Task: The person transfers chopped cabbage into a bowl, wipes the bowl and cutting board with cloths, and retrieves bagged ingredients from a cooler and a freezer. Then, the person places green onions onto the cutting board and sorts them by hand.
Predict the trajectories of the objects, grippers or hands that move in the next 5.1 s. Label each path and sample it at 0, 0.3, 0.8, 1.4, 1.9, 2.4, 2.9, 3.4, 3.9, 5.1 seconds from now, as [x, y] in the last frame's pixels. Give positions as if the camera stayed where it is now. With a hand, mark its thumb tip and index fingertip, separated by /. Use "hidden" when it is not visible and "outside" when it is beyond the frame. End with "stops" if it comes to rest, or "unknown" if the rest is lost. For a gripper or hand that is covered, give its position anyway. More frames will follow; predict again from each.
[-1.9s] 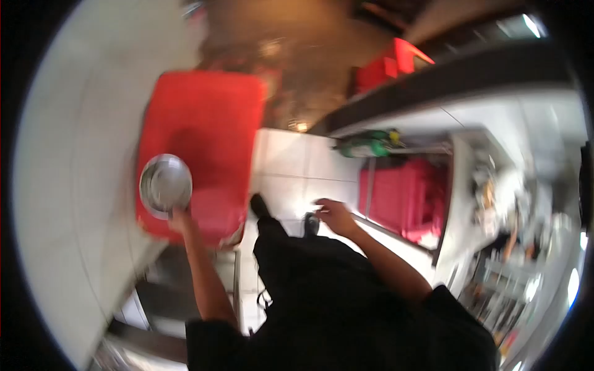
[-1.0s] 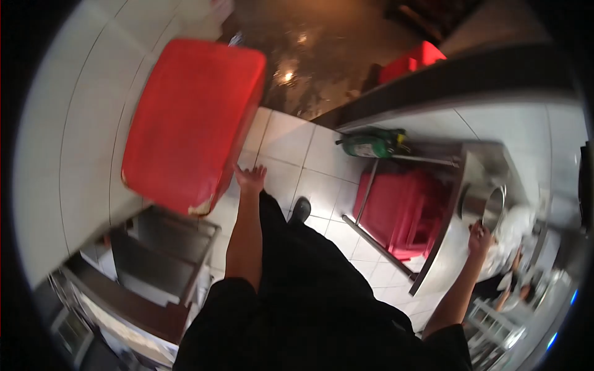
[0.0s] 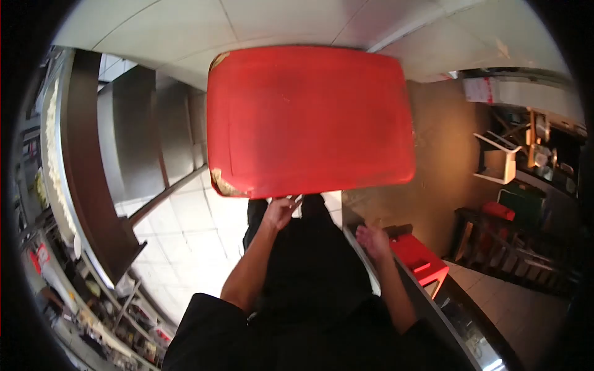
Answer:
red cooler lid: [309, 121] [329, 132] [355, 105] [352, 76] [359, 72] [367, 68] [391, 76] [281, 210] outside hidden
bunch of green onions: hidden hidden [292, 138] [292, 138] [288, 147] [283, 160] [347, 248] [246, 343] outside outside
long clear plastic bag: hidden hidden [307, 129] [307, 129] [311, 132] [316, 136] [397, 215] [252, 318] [172, 369] outside
left hand: [293, 203]/[291, 185] [283, 197]/[292, 190] [268, 110]/[288, 128] outside unknown
right hand: [368, 222]/[365, 221] [357, 194]/[353, 195] [352, 188]/[348, 189] [305, 163]/[307, 163] unknown

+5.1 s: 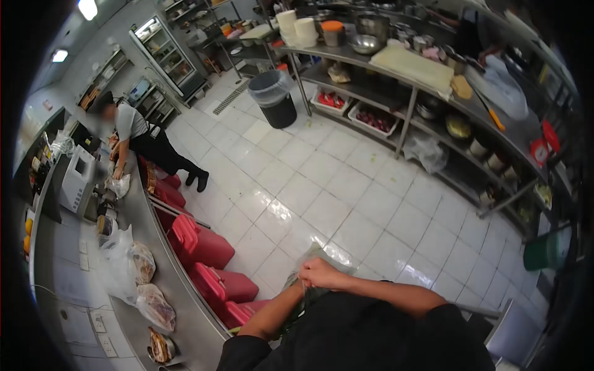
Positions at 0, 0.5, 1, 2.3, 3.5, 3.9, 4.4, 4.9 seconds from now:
bunch of green onions: [299, 301] [292, 231] [309, 183] [345, 73] [395, 59] [390, 61] [395, 61] [396, 64]
long clear plastic bag: [311, 262] [304, 208] [304, 176] [349, 58] [410, 60] [410, 66] [418, 74] [427, 78]
left hand: [331, 266]/[327, 248] [315, 194]/[325, 194] [304, 163]/[314, 168] [359, 52]/[365, 57] [415, 60]/[424, 51] [409, 59]/[416, 48] [410, 56]/[419, 50] [409, 59]/[418, 53]
right hand: [300, 274]/[303, 281] [275, 198]/[279, 204] [334, 153]/[337, 160] [365, 55]/[366, 61] [431, 62]/[436, 66] [432, 64]/[434, 67] [438, 66]/[437, 66] [449, 65]/[450, 65]

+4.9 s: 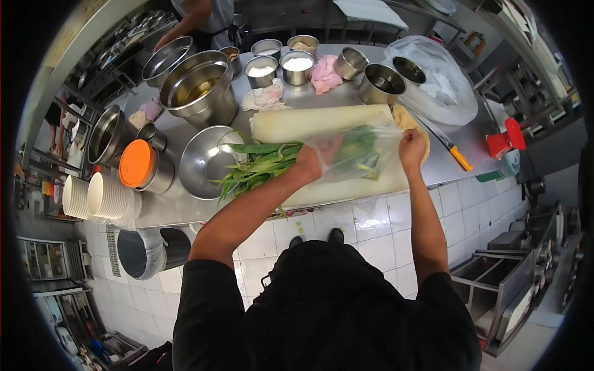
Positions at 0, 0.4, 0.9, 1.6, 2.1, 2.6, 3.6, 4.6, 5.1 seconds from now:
bunch of green onions: [290, 160] [295, 151] [303, 148] stops
long clear plastic bag: [355, 154] [406, 135] [447, 103] [490, 144] [463, 160] [364, 240] [152, 309] [166, 292] [170, 294]
left hand: [327, 161]/[336, 134] [324, 163]/[338, 126] [334, 177]/[347, 125] [391, 167]/[394, 143] [451, 171]/[453, 155] [339, 241]/[336, 219] [155, 314]/[137, 305] [166, 289]/[168, 293] [170, 290]/[172, 294]
right hand: [408, 139]/[406, 134] [457, 113]/[457, 114] [499, 120]/[496, 120] [507, 175]/[505, 171] [501, 174]/[493, 169] [366, 224]/[353, 210] [152, 304]/[152, 301] [158, 258]/[159, 257] [161, 251]/[161, 249]

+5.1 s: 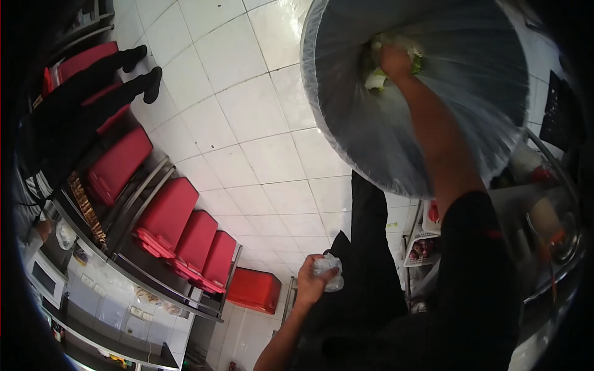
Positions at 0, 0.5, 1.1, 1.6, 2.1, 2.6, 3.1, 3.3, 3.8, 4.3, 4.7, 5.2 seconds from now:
long clear plastic bag: [329, 273] [295, 242] [362, 277] [347, 321] [332, 338] [321, 348] [341, 347] [349, 350] [364, 350] [387, 324] stops
stained crumpled plastic bag: [394, 51] [445, 86] [339, 341] [350, 345] [338, 352] [331, 355] [347, 352] [355, 353] [369, 351] [383, 328] stops
left hand: [336, 269]/[325, 261] [281, 305]/[270, 290] [333, 370]/[328, 357] [343, 364]/[343, 356] [348, 366]/[351, 361] [356, 366]/[356, 364] [362, 361]/[364, 359] [369, 360]/[370, 358] [372, 356]/[375, 355] [370, 354]/[372, 353] [365, 350]/[367, 348] [365, 352]/[365, 351]
right hand: [382, 57]/[383, 51] [477, 124]/[483, 116] outside/[351, 370] [339, 360]/[346, 359] [333, 365]/[333, 365] [329, 365]/[328, 364] [345, 364]/[345, 364] [353, 365]/[352, 365] [365, 364]/[364, 363] [373, 330]/[373, 328] [362, 331]/[363, 329] [353, 335]/[352, 333]

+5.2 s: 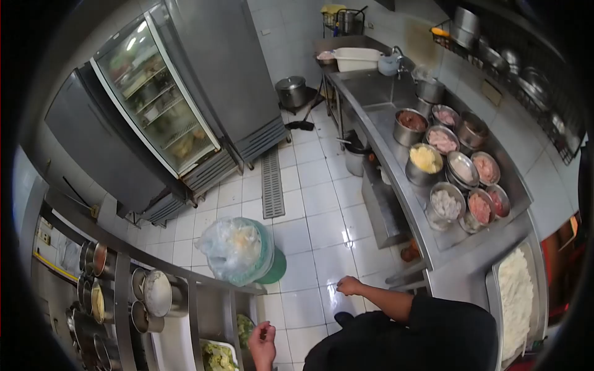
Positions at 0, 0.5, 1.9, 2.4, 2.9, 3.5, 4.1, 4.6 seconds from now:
gray freezer door: [93, 148] [93, 148] [93, 148] [93, 148] [93, 148] [111, 148] [79, 193] [79, 201]
left hand: [271, 329]/[269, 326] [232, 224]/[232, 223] [147, 116]/[145, 119] [116, 116]/[114, 121] [102, 128]/[96, 136] [102, 126]/[103, 133] [69, 213]/[71, 218] [67, 227]/[68, 232]
right hand: [337, 288]/[339, 289] [310, 198]/[313, 195] [283, 144]/[286, 146] [251, 143]/[252, 143] [225, 148]/[225, 149] [202, 171]/[203, 171] [127, 171]/[128, 172] [108, 141]/[106, 135]

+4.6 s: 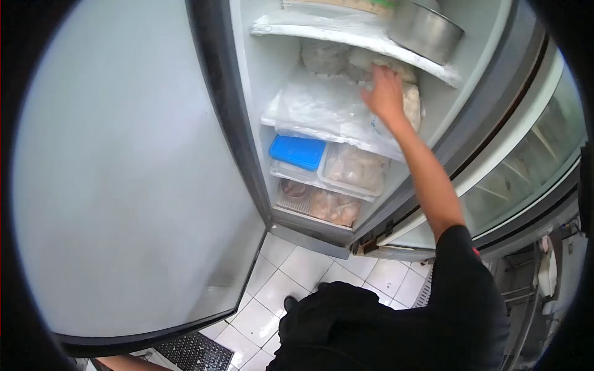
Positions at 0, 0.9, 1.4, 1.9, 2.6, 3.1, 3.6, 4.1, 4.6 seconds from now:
gray freezer door: [130, 181] [150, 136] stops
small bag of frozen food: [388, 69] [277, 150] [259, 251] [248, 263] [238, 272] [231, 281] [274, 298] [284, 319] outside
large bag of frozen food: [407, 109] [407, 109] [392, 104] [365, 94] [356, 103] [306, 194] [253, 260] [260, 277] [298, 284]
left hand: [75, 309]/[77, 298] [220, 220]/[245, 205] [236, 249]/[251, 238] [226, 262]/[239, 250] [216, 272]/[228, 259] [200, 286]/[218, 268] [254, 297]/[253, 264] [270, 328]/[249, 299] outside
right hand: [367, 89]/[376, 65] [286, 166]/[275, 135] [394, 81]/[412, 79] [340, 82]/[349, 75] [369, 84]/[368, 75] [316, 160]/[322, 152] [267, 257]/[259, 248] [264, 277]/[255, 269] [295, 283]/[287, 282]

